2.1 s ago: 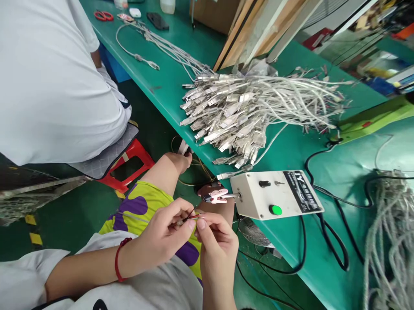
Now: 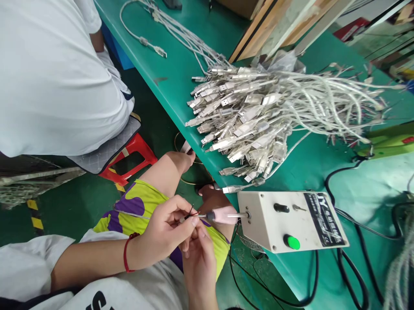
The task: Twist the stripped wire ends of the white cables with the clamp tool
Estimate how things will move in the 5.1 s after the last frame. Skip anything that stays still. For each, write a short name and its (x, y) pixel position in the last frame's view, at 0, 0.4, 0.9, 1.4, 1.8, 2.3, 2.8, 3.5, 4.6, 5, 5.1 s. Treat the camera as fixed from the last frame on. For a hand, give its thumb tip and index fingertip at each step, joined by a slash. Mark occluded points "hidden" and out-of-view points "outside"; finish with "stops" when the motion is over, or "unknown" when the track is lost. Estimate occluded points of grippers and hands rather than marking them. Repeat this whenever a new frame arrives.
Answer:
white cable with stripped wire ends: (184, 219) (179, 235) (182, 239) (179, 219) (185, 213) (186, 216) (181, 228) (181, 228) (181, 228) (180, 225) (178, 223)
left hand: (197, 216)/(192, 218) (193, 235)/(187, 236) (194, 245)/(192, 246) (191, 221)/(189, 221) (195, 216)/(192, 216) (198, 220)/(195, 219) (191, 229)/(190, 230) (190, 231)/(190, 232) (191, 230)/(189, 232) (188, 229)/(188, 228) (189, 226)/(187, 227)
right hand: (200, 226)/(186, 221) (200, 237)/(191, 234) (201, 230)/(193, 235) (239, 221)/(219, 203) (233, 216)/(221, 206) (226, 224)/(213, 207) (201, 230)/(195, 227) (199, 228)/(195, 230) (192, 230)/(192, 228) (200, 227)/(194, 230) (212, 227)/(198, 233)

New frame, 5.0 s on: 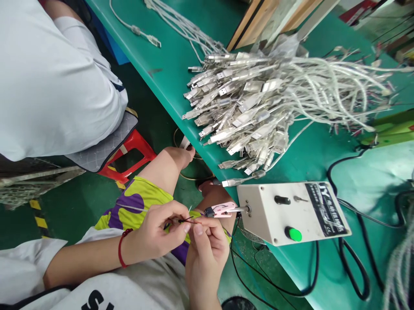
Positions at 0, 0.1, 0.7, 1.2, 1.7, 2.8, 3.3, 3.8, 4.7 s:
white cable with stripped wire ends: (179, 220) (178, 218) (180, 210) (182, 212) (178, 222) (180, 210) (184, 212) (180, 224) (184, 230)
left hand: (188, 223)/(188, 223) (188, 221)/(187, 221) (192, 210)/(190, 211) (195, 213)/(192, 214) (188, 222)/(186, 223) (194, 210)/(192, 213) (196, 212)/(195, 216) (191, 223)/(189, 227) (190, 234)/(191, 237)
right hand: (199, 222)/(193, 224) (212, 221)/(198, 227) (232, 208)/(218, 199) (228, 219)/(209, 219) (195, 223)/(191, 221) (238, 205)/(222, 200) (232, 216)/(212, 200) (200, 223)/(195, 222) (197, 220)/(191, 225)

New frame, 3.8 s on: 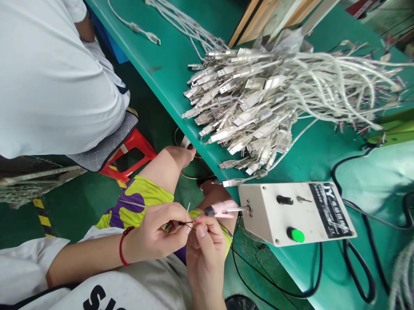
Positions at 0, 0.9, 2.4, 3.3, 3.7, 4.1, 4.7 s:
white cable with stripped wire ends: (180, 224) (184, 231) (180, 220) (183, 207) (186, 209) (186, 211) (180, 216)
left hand: (191, 223)/(189, 227) (190, 235)/(191, 238) (189, 228)/(188, 228) (193, 214)/(190, 216) (199, 215)/(194, 216) (199, 216)/(195, 218) (194, 225)/(189, 226)
right hand: (200, 224)/(195, 222) (197, 220)/(192, 225) (192, 213)/(191, 220) (240, 210)/(220, 201) (242, 206)/(222, 208) (237, 221)/(206, 207) (231, 219)/(218, 199)

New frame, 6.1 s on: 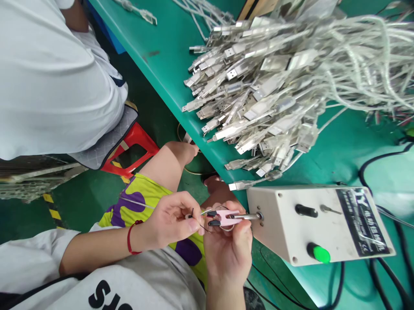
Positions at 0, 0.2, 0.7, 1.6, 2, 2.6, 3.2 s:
white cable with stripped wire ends: (189, 216) (189, 217) (180, 218) (183, 215) (184, 215) (188, 219) (182, 222)
left hand: (202, 224)/(196, 222) (201, 225)/(197, 223) (190, 226)/(186, 224) (200, 218)/(193, 216) (202, 218)/(196, 218) (206, 221)/(201, 222) (199, 222)/(194, 224)
right hand: (244, 218)/(228, 204) (251, 225)/(224, 197) (219, 224)/(204, 229) (239, 223)/(225, 204) (256, 216)/(224, 217) (251, 215)/(227, 219) (229, 232)/(210, 233)

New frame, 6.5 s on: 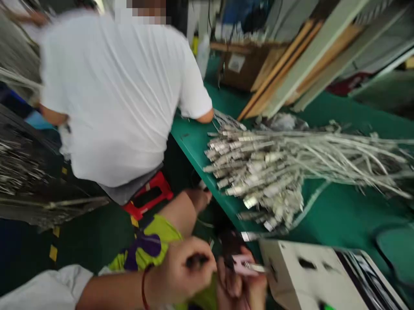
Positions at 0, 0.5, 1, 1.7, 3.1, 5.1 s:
white cable with stripped wire ends: (197, 260) (202, 261) (204, 263) (198, 263) (201, 262) (364, 156)
left hand: (219, 263)/(213, 264) (217, 262)/(216, 263) (218, 265)/(216, 264) (212, 267)/(210, 265) (215, 267)/(213, 268) (252, 202)/(246, 174)

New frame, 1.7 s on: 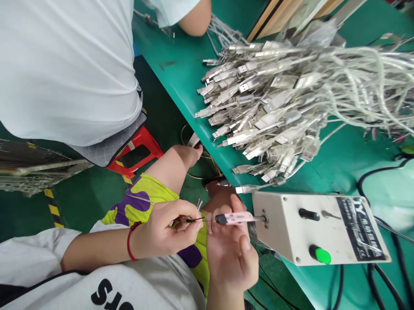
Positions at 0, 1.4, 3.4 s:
left hand: (200, 221)/(198, 222) (203, 222)/(202, 224) (267, 148)/(255, 112)
right hand: (246, 230)/(234, 203) (229, 230)/(217, 234) unknown

